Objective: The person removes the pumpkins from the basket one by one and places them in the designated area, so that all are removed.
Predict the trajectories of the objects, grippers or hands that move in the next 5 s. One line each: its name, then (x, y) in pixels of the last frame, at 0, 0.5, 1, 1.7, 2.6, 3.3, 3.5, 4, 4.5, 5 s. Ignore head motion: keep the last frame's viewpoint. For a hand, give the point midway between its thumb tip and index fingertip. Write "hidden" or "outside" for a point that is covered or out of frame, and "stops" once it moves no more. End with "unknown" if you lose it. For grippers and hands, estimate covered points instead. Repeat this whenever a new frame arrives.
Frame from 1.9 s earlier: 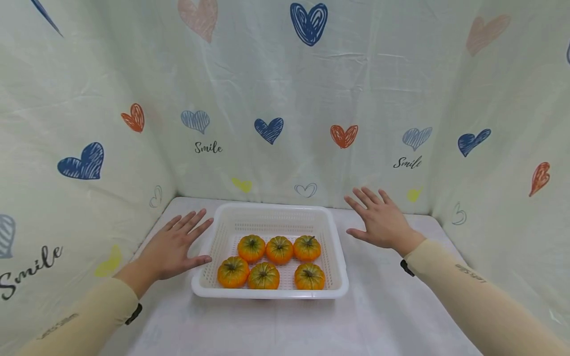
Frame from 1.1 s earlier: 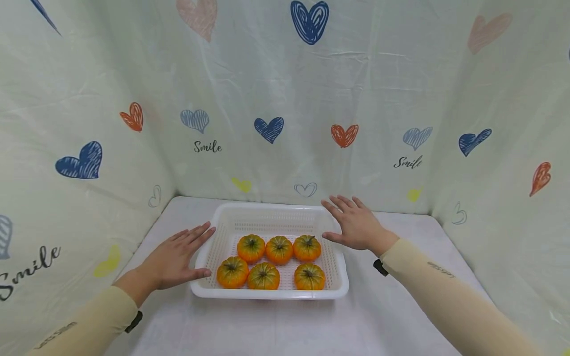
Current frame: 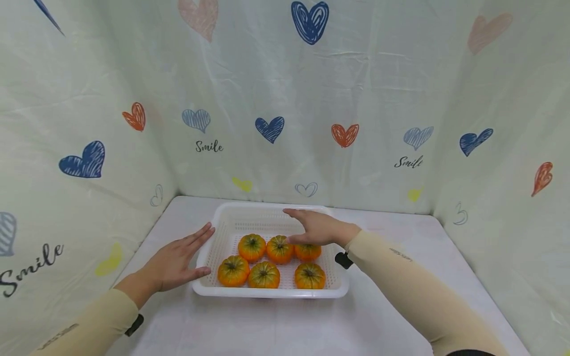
small orange pumpkin: (280, 249) (280, 249) (280, 249) (277, 248) (292, 217) (343, 203) (354, 205) (353, 219) (349, 228) (349, 228)
right hand: (282, 228) (275, 238) (274, 249) (272, 251) (285, 220) (339, 203) (350, 205) (349, 219) (345, 227) (344, 227)

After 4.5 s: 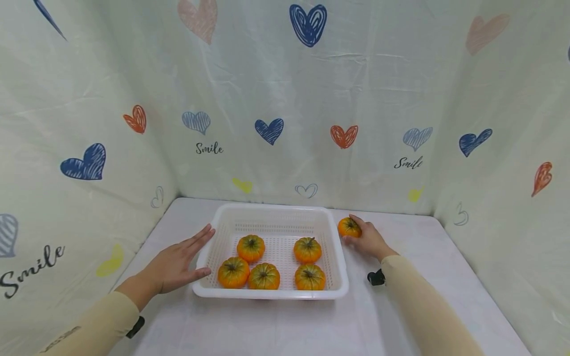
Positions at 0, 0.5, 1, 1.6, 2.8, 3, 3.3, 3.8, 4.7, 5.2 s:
right hand: (345, 228) (344, 228) (346, 229) (347, 228) (341, 188) (319, 183) (284, 190) (259, 206) (253, 228) (249, 242)

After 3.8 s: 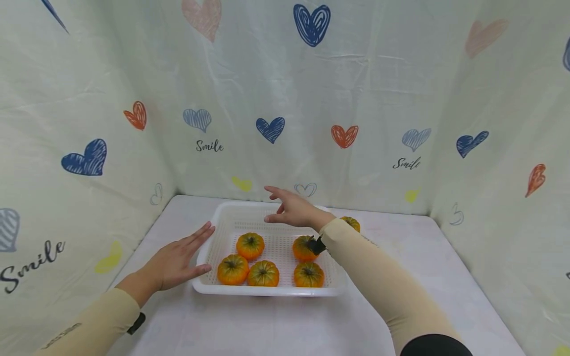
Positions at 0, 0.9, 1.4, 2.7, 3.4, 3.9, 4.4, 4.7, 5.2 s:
small orange pumpkin: (250, 246) (250, 246) (250, 246) (249, 246) (249, 247) (253, 238) (259, 226) (267, 214) (292, 204)
right hand: (260, 204) (253, 226) (249, 239) (245, 249) (244, 249) (247, 240) (253, 226) (262, 214) (288, 204)

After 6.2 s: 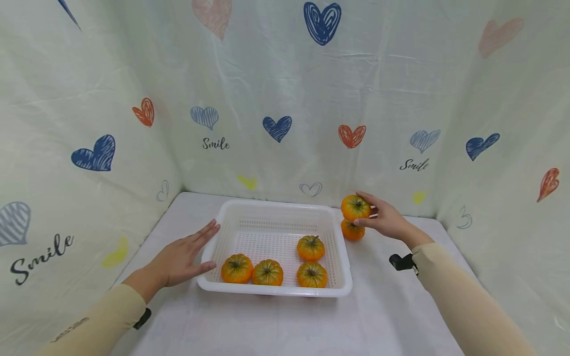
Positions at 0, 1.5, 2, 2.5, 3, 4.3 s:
small orange pumpkin: (355, 208) (381, 228) (378, 229) stops
right hand: (354, 208) (380, 227) unknown

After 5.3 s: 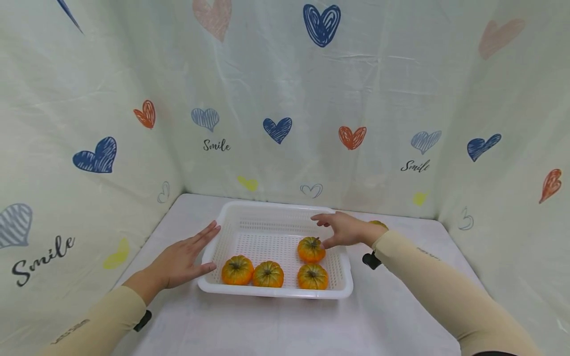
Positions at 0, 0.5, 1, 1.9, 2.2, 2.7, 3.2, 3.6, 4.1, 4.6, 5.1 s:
small orange pumpkin: (311, 250) (311, 250) (310, 251) (302, 252) (300, 253) (299, 253) (299, 253) (293, 253) (290, 253) (289, 248) (290, 232)
right hand: (313, 235) (311, 243) (308, 247) (303, 252) (299, 247) (296, 246) (293, 251) (290, 255) (285, 256) (284, 250) (285, 233)

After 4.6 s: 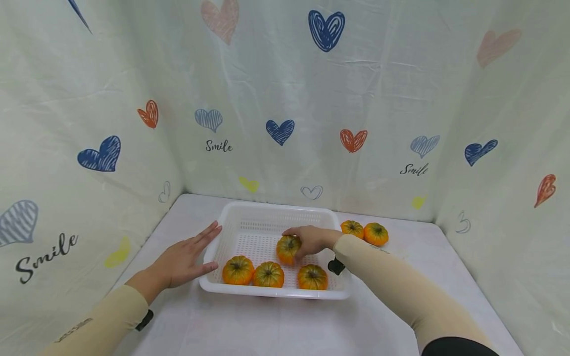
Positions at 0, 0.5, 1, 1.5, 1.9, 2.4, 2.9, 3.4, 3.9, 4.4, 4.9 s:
small orange pumpkin: (289, 249) (291, 233) (305, 216) (321, 213) (345, 211) (374, 215) (389, 219) (397, 223) (401, 226) (404, 231) (404, 238)
right hand: (284, 251) (286, 233) (301, 216) (318, 213) (343, 212) (373, 214) (389, 218) (396, 221) (402, 225) (406, 231) (407, 237)

